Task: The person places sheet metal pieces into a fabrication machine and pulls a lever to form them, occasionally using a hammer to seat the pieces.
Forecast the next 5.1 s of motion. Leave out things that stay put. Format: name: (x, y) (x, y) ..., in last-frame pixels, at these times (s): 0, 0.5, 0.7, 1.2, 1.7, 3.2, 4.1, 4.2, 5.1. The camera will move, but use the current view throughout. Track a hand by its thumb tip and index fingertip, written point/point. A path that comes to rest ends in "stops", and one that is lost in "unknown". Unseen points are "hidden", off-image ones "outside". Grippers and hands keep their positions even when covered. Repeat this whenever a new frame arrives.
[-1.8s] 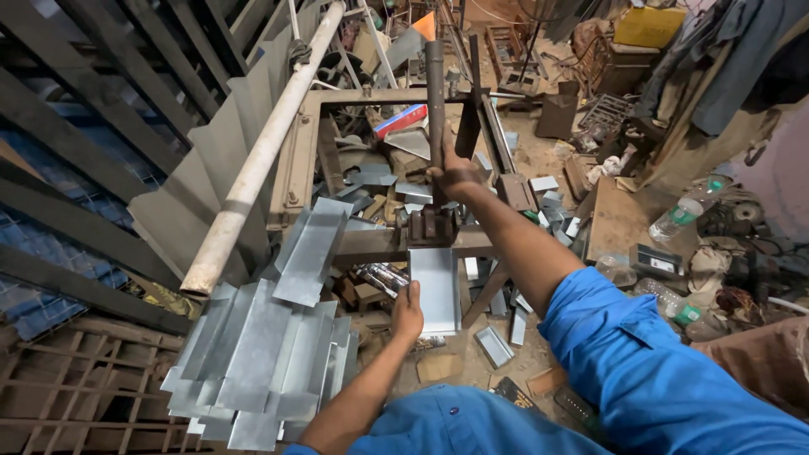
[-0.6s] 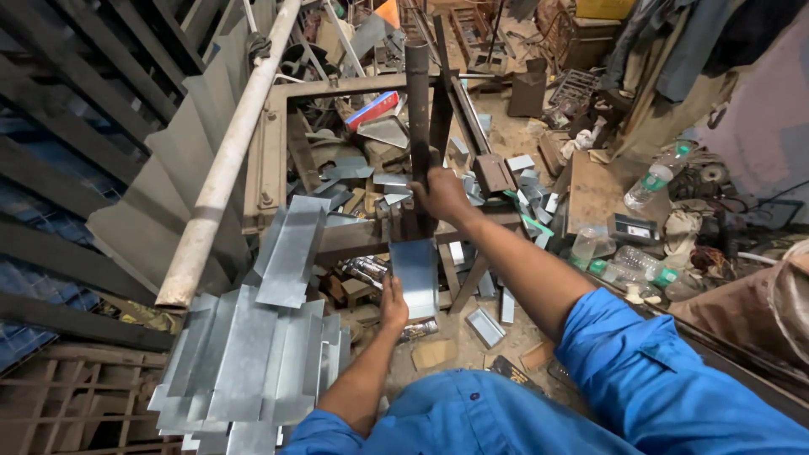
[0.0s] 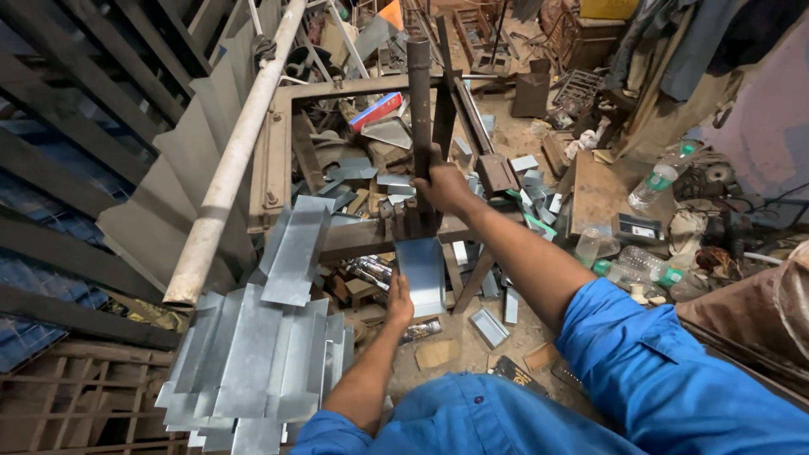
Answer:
rusty pipe lever: (420, 126) (422, 129) (422, 129) (423, 128) (425, 127) (421, 204) (451, 303) (450, 307) (440, 293)
galvanized sheet metal channel: (421, 276) (421, 278) (422, 279) (421, 278) (421, 276) (403, 310) stops
left hand: (403, 274)/(394, 267) (402, 277)/(395, 268) (402, 276)/(395, 268) (403, 276)/(395, 269) (403, 274)/(394, 268) (458, 109)/(448, 135) (475, 299)/(477, 303) (474, 303)/(476, 303) (488, 283)/(475, 281)
right hand: (412, 183)/(430, 175) (412, 187)/(431, 190) (412, 186)/(430, 190) (414, 184)/(433, 186) (412, 184)/(430, 187) (452, 134)/(423, 125) (447, 299)/(447, 275) (444, 302)/(449, 278) (413, 346)/(409, 305)

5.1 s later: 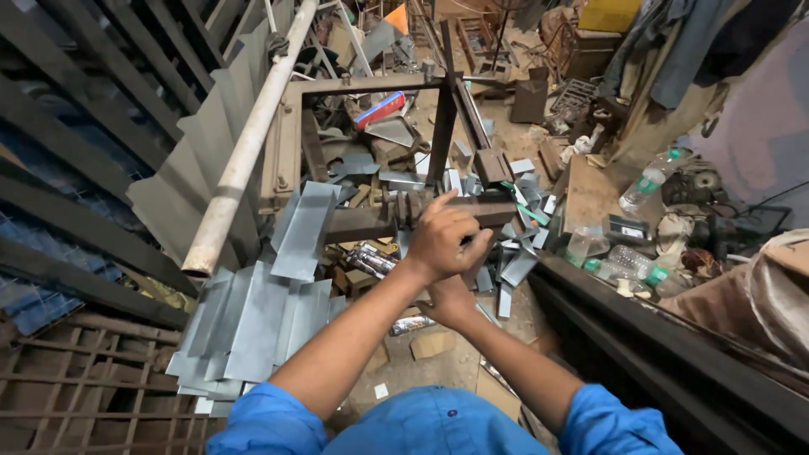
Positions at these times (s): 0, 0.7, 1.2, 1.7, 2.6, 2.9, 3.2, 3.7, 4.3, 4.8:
rusty pipe lever: (445, 250) (439, 161) (443, 144) (442, 137) (438, 122) (428, 120) (432, 123) (436, 124) (434, 128) (436, 163)
galvanized sheet metal channel: (406, 243) (427, 241) (430, 236) (428, 236) (432, 231) (429, 234) (416, 265) (477, 235) (500, 224) hidden
left hand: (489, 232)/(477, 232) (482, 87)/(473, 98) (477, 58)/(465, 65) (476, 46)/(466, 64) (470, 30)/(461, 40) (459, 24)/(451, 36) (462, 28)/(453, 37) (470, 29)/(460, 44) (466, 29)/(459, 51) (480, 98)/(468, 110)
right hand: (419, 306)/(416, 268) (424, 269)/(417, 262) (429, 272)/(428, 262) (428, 272)/(429, 261) (429, 272)/(427, 261) (421, 280)/(423, 269) (420, 289)/(423, 271) (465, 299)/(468, 288) (478, 302)/(483, 294) (531, 416)/(535, 403)

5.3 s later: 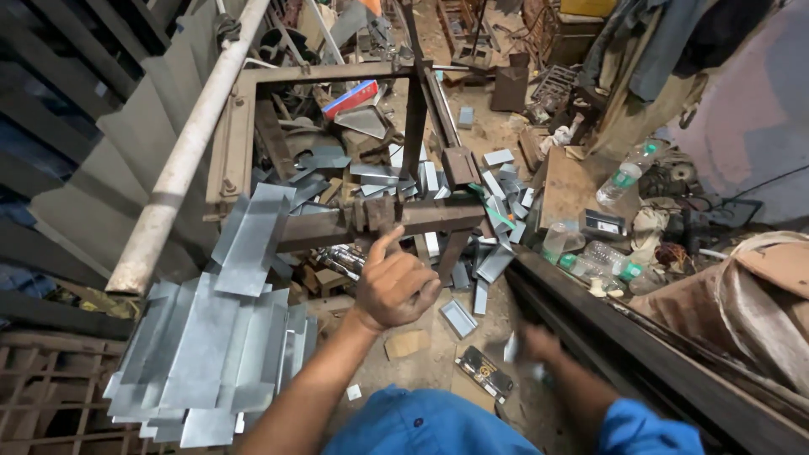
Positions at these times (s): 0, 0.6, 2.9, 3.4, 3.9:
galvanized sheet metal channel: (253, 239) (253, 239) (262, 242) (303, 298) (323, 311)
left hand: (437, 275)/(431, 278) (431, 297)/(425, 297) (228, 233)/(231, 239) (263, 291)/(279, 293) (285, 310)/(305, 312)
right hand: (515, 356)/(518, 327) (484, 276)/(490, 251) unknown

